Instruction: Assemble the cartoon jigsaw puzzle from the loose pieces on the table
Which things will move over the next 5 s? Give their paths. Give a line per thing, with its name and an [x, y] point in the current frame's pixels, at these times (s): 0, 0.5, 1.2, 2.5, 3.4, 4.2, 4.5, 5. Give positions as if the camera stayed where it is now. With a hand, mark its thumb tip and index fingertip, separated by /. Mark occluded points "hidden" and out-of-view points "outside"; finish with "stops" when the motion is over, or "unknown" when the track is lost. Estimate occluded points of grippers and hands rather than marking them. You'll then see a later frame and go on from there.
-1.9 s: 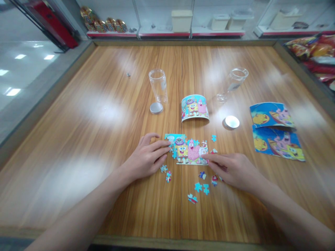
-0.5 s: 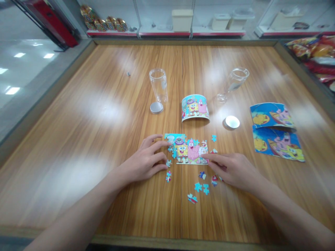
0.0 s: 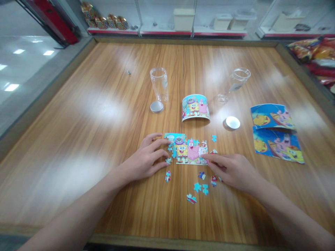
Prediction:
left hand: [166, 162]/[167, 159] [170, 163]/[170, 159] [169, 165]/[171, 160] [167, 163]/[174, 159] [168, 163]/[176, 152] [166, 170]/[173, 164] [166, 172]/[173, 164] [163, 166]/[167, 162]
right hand: [212, 164]/[203, 157] [212, 164]/[204, 156] [212, 164]/[204, 157] [211, 164]/[203, 157] [211, 165]/[203, 157] [208, 177]/[204, 175] [209, 176]/[205, 174] [208, 176]/[208, 175]

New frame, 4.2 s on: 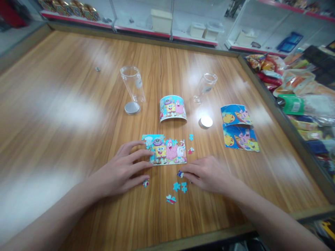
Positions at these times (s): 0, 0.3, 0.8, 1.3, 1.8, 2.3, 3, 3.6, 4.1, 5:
teal and pink puzzle piece: hidden hidden [129, 175] [128, 177] [138, 175] stops
left hand: [145, 174]/[152, 167] [145, 176]/[152, 167] [140, 171]/[145, 165] [124, 173]/[127, 168] [137, 177]/[138, 172] [135, 176]/[135, 172] [134, 177]/[133, 172] [135, 177]/[134, 173] [135, 176]/[134, 173] [138, 179]/[141, 169]
right hand: [187, 175]/[183, 173] [187, 173]/[184, 172] [187, 174]/[187, 172] [188, 173]/[188, 173] [187, 173]/[187, 172] [202, 159]/[200, 159] [198, 157]/[193, 153] [195, 156]/[192, 151] [195, 155]/[198, 154] [197, 146]/[191, 140]

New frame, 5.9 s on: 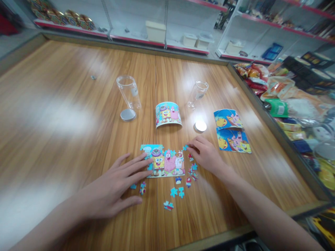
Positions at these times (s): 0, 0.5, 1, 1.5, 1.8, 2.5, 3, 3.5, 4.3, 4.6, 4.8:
turquoise puzzle piece: [186, 148] [187, 148] [184, 145] [164, 145] stops
right hand: [190, 148]/[188, 147] [188, 150]/[187, 147] [185, 144]/[186, 143] [166, 143]/[164, 143] [164, 143]/[162, 143] [163, 144]/[162, 144] [163, 143]/[163, 143] [163, 143]/[163, 144] [178, 134]/[175, 136] [176, 133]/[172, 135] [175, 133]/[171, 134]

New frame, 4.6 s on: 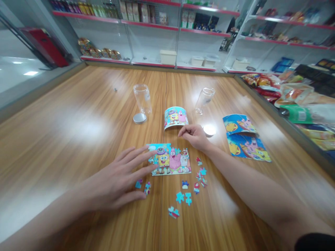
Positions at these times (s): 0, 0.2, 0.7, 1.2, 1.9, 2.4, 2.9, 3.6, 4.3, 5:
teal, white and dark red puzzle piece: [148, 188] [148, 188] [148, 188] [148, 188] [148, 188] [148, 188] [174, 155] [183, 151] stops
left hand: [143, 191]/[158, 168] [141, 188]/[153, 167] [136, 203]/[143, 178] [140, 187]/[141, 182] [146, 187]/[149, 187] [147, 191]/[147, 192] [155, 196]/[163, 177] [149, 198]/[162, 175] [150, 198]/[163, 174] [147, 192]/[160, 171]
right hand: [183, 136]/[180, 137] [182, 135]/[178, 137] [182, 135]/[178, 136] [182, 137]/[178, 137] [182, 137]/[178, 137] [160, 182]/[162, 179] [175, 156]/[175, 157] [182, 150]/[186, 150] [183, 149]/[193, 146] [187, 144]/[197, 142]

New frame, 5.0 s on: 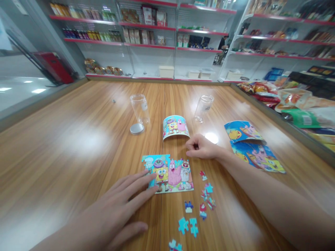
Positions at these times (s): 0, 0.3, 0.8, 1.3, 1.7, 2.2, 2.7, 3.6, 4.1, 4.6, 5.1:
teal and pink puzzle piece: [134, 205] [134, 205] [135, 206] [163, 171] [180, 150] [180, 147] [180, 147] [181, 152] [182, 155] stops
left hand: [143, 218]/[158, 190] [132, 206]/[132, 193] [134, 205]/[133, 209] unknown
right hand: [188, 155]/[199, 152] [189, 153]/[201, 150] [190, 153]/[201, 150] [187, 151]/[198, 149] [179, 156]/[181, 152] [181, 148]/[179, 148] [181, 149]/[176, 146] [182, 151]/[180, 151] [182, 152]/[180, 152] [184, 153]/[181, 154] [184, 152]/[180, 152]

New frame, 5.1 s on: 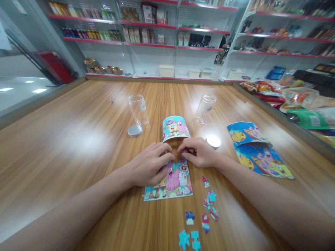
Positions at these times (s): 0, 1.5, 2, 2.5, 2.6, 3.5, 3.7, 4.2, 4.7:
left hand: [166, 165]/[173, 161] [165, 151]/[170, 143] [169, 176]/[178, 174] [172, 185]/[179, 183] [172, 184]/[179, 182] [147, 154]/[151, 156] [148, 155]/[154, 155] [152, 157]/[158, 156] [154, 157]/[158, 157]
right hand: [185, 156]/[180, 155] [182, 148]/[177, 141] [187, 145]/[185, 145] [207, 193]/[212, 175] [207, 194]/[209, 175] [216, 187]/[207, 171] [221, 182]/[215, 173] [204, 228]/[193, 217] [216, 214]/[221, 217]

